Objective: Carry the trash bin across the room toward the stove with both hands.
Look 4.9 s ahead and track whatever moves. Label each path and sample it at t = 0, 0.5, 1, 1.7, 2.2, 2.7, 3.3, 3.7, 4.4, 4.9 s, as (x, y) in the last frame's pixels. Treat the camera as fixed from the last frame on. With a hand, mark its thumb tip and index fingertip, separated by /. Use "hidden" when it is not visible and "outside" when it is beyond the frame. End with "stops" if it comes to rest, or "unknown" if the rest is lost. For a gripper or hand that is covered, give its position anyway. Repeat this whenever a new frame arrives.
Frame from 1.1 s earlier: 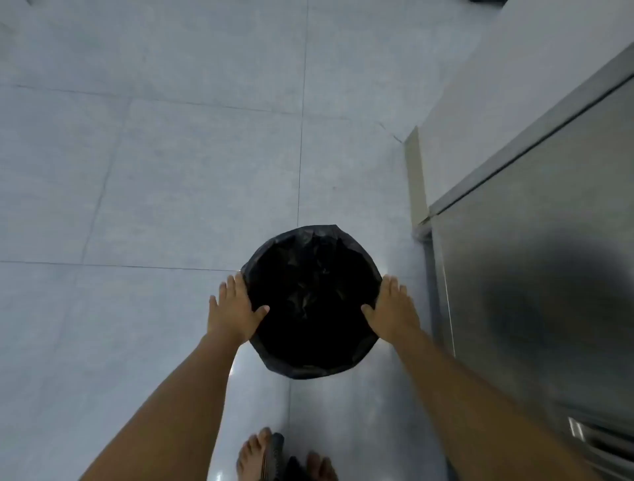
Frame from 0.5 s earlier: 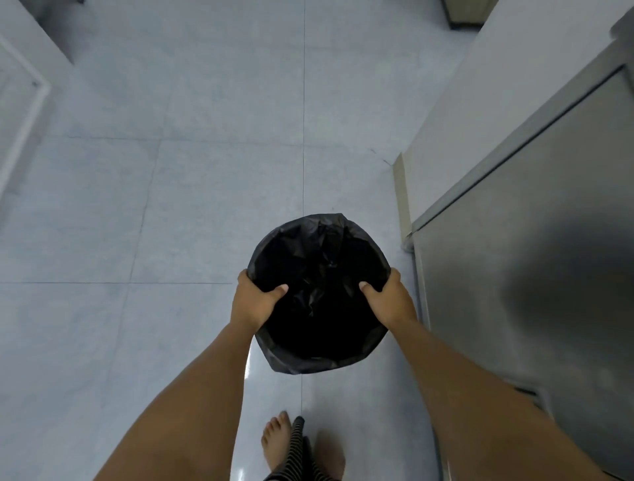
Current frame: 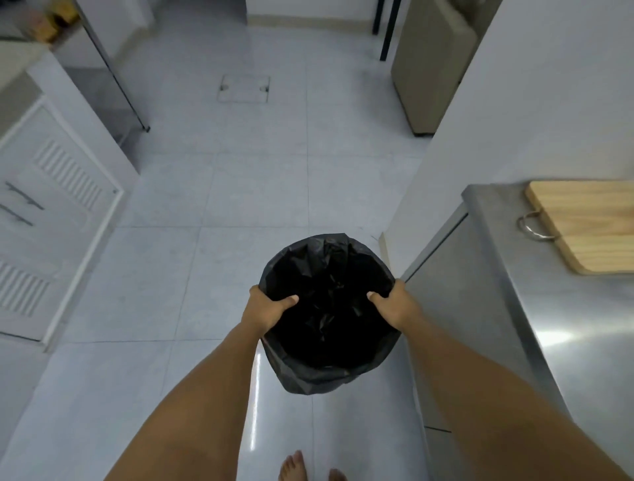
black trash bin with liner: (329, 312) (330, 257) (349, 159) (339, 79) (340, 36) (335, 7) outside outside outside outside
left hand: (299, 295)/(267, 289) (301, 226)/(271, 223) (325, 129)/(297, 141) (322, 54)/(304, 64) (325, 8)/(307, 34) outside/(304, 8) outside outside outside/(232, 0) outside/(190, 2)
right hand: (369, 291)/(389, 286) (371, 229)/(396, 229) (384, 136)/(402, 141) (363, 62)/(378, 70) (361, 20)/(372, 29) outside outside outside outside outside

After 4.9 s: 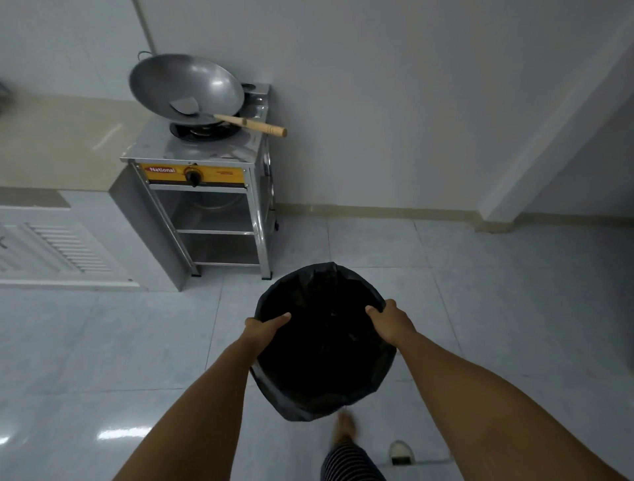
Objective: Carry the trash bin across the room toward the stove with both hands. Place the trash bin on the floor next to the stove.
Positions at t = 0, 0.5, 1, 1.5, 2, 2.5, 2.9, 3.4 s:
black trash bin with liner: (323, 340) (326, 248) (321, 212) (319, 232) (315, 243) (315, 240) (314, 224) (312, 212)
left hand: (292, 313)/(268, 320) (301, 227)/(281, 245) (304, 196)/(291, 208) (305, 219)/(293, 234) (300, 239)/(285, 243) (295, 241)/(286, 239) (295, 227)/(287, 225) (293, 216)/(285, 211)
right hand: (367, 305)/(383, 307) (356, 220)/(368, 226) (345, 196)/(355, 202) (336, 222)/(345, 224) (334, 236)/(344, 233) (333, 246)/(343, 240) (333, 227)/(341, 221) (328, 213)/(338, 207)

